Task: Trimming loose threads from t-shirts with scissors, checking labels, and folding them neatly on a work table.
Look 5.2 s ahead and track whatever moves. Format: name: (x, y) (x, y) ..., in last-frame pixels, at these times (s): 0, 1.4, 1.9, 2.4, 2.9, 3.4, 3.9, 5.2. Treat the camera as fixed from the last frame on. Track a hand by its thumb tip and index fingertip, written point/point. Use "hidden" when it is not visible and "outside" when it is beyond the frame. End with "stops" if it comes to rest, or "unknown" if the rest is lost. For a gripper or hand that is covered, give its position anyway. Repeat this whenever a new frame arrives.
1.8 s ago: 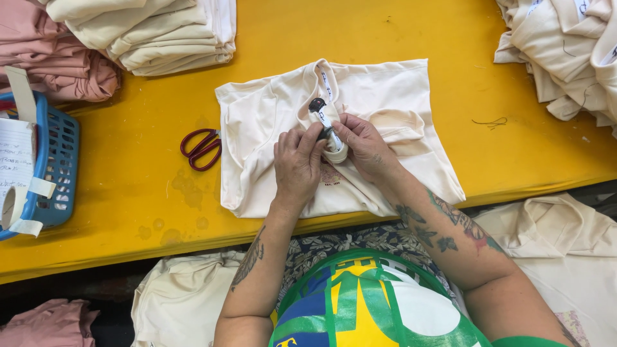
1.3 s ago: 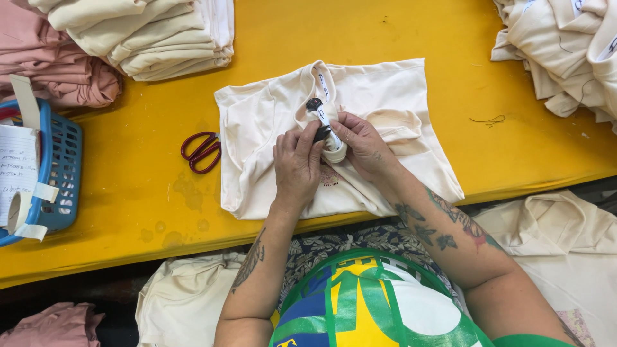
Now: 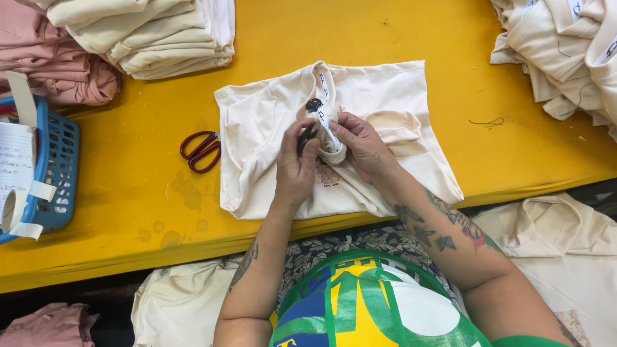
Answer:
black thread snips: (306, 138) (308, 159) (297, 158) (319, 138) (299, 147) (309, 164) (298, 161) (320, 139)
left hand: (311, 137)/(313, 117) (317, 142)/(317, 137) (312, 148)/(309, 141) (319, 145)/(319, 123) (320, 145)/(310, 126) (316, 140)/(317, 137) (314, 143)/(313, 139) (320, 145)/(320, 124)
right hand: (328, 125)/(323, 122) (325, 131)/(328, 134) (327, 122)/(322, 125) (329, 123)/(324, 126) (329, 123)/(326, 127) (324, 134)/(324, 134) (325, 131)/(324, 134) (329, 125)/(324, 129)

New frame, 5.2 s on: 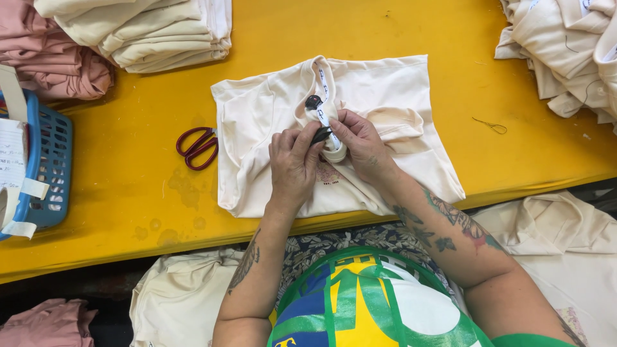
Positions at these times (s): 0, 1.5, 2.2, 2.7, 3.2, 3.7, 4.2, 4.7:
black thread snips: (320, 136) (319, 139) (318, 139) (367, 343) (376, 332) (378, 340) (330, 240) (294, 162)
left hand: (320, 142)/(320, 121) (320, 146)/(319, 124) (315, 143)/(320, 126) outside outside (365, 313)/(391, 324) (378, 345)/outside (318, 148)/(316, 138)
right hand: (329, 122)/(325, 125) (332, 120)/(329, 124) (330, 122)/(326, 125) (338, 119)/(334, 123) (342, 116)/(337, 121) (339, 119)/(335, 127) (337, 119)/(333, 126) (332, 120)/(329, 125)

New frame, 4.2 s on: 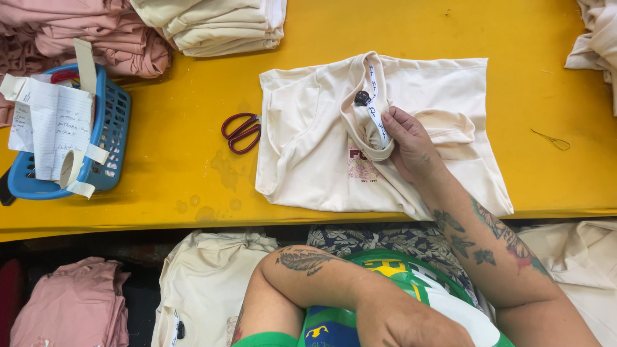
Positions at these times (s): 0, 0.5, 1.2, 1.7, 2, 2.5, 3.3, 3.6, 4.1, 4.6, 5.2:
black thread snips: (367, 232) (337, 151) (326, 145) (352, 171) (318, 151) (319, 149) (325, 141) (329, 145) (331, 144) (331, 144) (325, 146)
left hand: (411, 343)/outside (363, 139)/(362, 129) (347, 133)/(349, 125) (343, 145)/(349, 143) (342, 144)/(344, 135) (346, 144)/(344, 133) (333, 150)/(326, 128) (327, 152)/(328, 134) (329, 150)/(329, 135) (329, 150)/(330, 136) (349, 138)/(348, 125)
right hand: (383, 113)/(378, 120) (378, 113)/(374, 119) (356, 146)/(354, 110) (357, 139)/(374, 86) (356, 139)/(376, 84) (354, 141)/(361, 97) (352, 144)/(360, 110) (352, 144)/(357, 104) (352, 146)/(360, 101) (352, 145)/(359, 104) (367, 138)/(368, 103)

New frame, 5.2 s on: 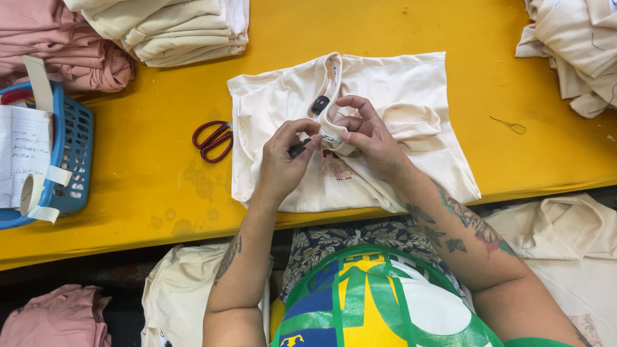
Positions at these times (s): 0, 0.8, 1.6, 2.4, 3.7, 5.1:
black thread snips: (300, 147) (300, 140) (308, 144) (305, 142) (306, 89) (264, 112)
left hand: (322, 138)/(320, 125) (326, 131)/(325, 128) (331, 133)/(331, 128) (324, 132)/(324, 127) (330, 91)/(322, 68) (291, 108)/(288, 121)
right hand: (340, 136)/(338, 102) (346, 120)/(349, 98) (346, 123)/(351, 100) (344, 122)/(351, 94) (360, 113)/(357, 88) (474, 93)/(466, 80)

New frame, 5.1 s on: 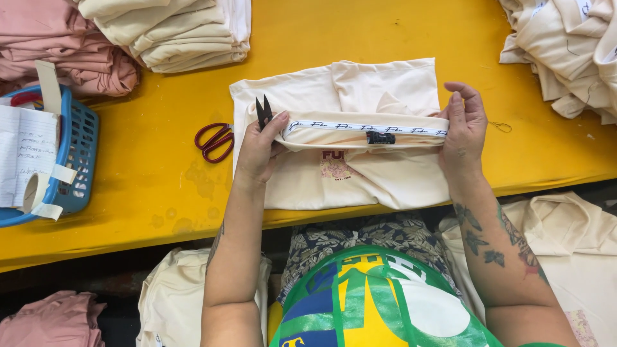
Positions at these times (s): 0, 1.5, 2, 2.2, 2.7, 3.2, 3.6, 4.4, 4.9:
cream FUBU t-shirt: (345, 134) (343, 134) (343, 134) (344, 134) (344, 135) (344, 134) (350, 135) (351, 113) (352, 124)
black thread snips: (264, 113) (319, 165) (303, 145) (341, 152) (356, 151) (341, 146) (255, 123) (242, 51) (206, 60)
left hand: (290, 109)/(286, 121) (339, 160)/(341, 154) (323, 139)/(323, 136) (355, 156)/(350, 129) (355, 159)/(355, 141) (347, 152)/(348, 136) (266, 121)/(264, 116) (254, 50)/(244, 43) (237, 58)/(249, 61)
right hand: (457, 97)/(450, 85) (350, 145)/(352, 146) (370, 130)/(368, 137) (370, 135)/(368, 139) (369, 132)/(366, 137) (373, 134)/(370, 138) (454, 99)/(456, 106) (322, 99)/(337, 57) (349, 67)/(356, 57)

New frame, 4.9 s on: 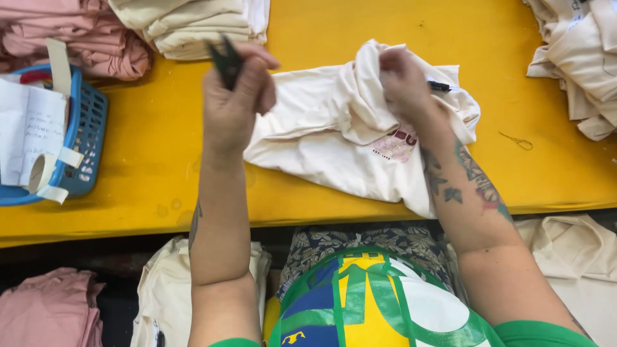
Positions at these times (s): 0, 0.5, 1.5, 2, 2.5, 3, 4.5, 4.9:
cream FUBU t-shirt: (366, 130) (371, 125) (369, 125) (371, 129) (363, 138) (362, 121) stops
black thread snips: (227, 62) (331, 100) (303, 121) (326, 136) (275, 132) (303, 66) (381, 148) (387, 143)
left hand: (259, 62)/(271, 65) (351, 107)/(341, 87) (324, 115)/(320, 108) (354, 150)/(346, 131) (292, 123)/(295, 118) (334, 71)/(327, 58) (387, 155)/(388, 126) (388, 149)/(388, 127)
right hand: (369, 72)/(376, 61) (390, 109)/(392, 106) (421, 82)/(401, 77) (428, 96)/(417, 135) (450, 144)/(463, 123) (409, 174)/(401, 169) (439, 121)/(434, 119) (434, 125)/(428, 123)

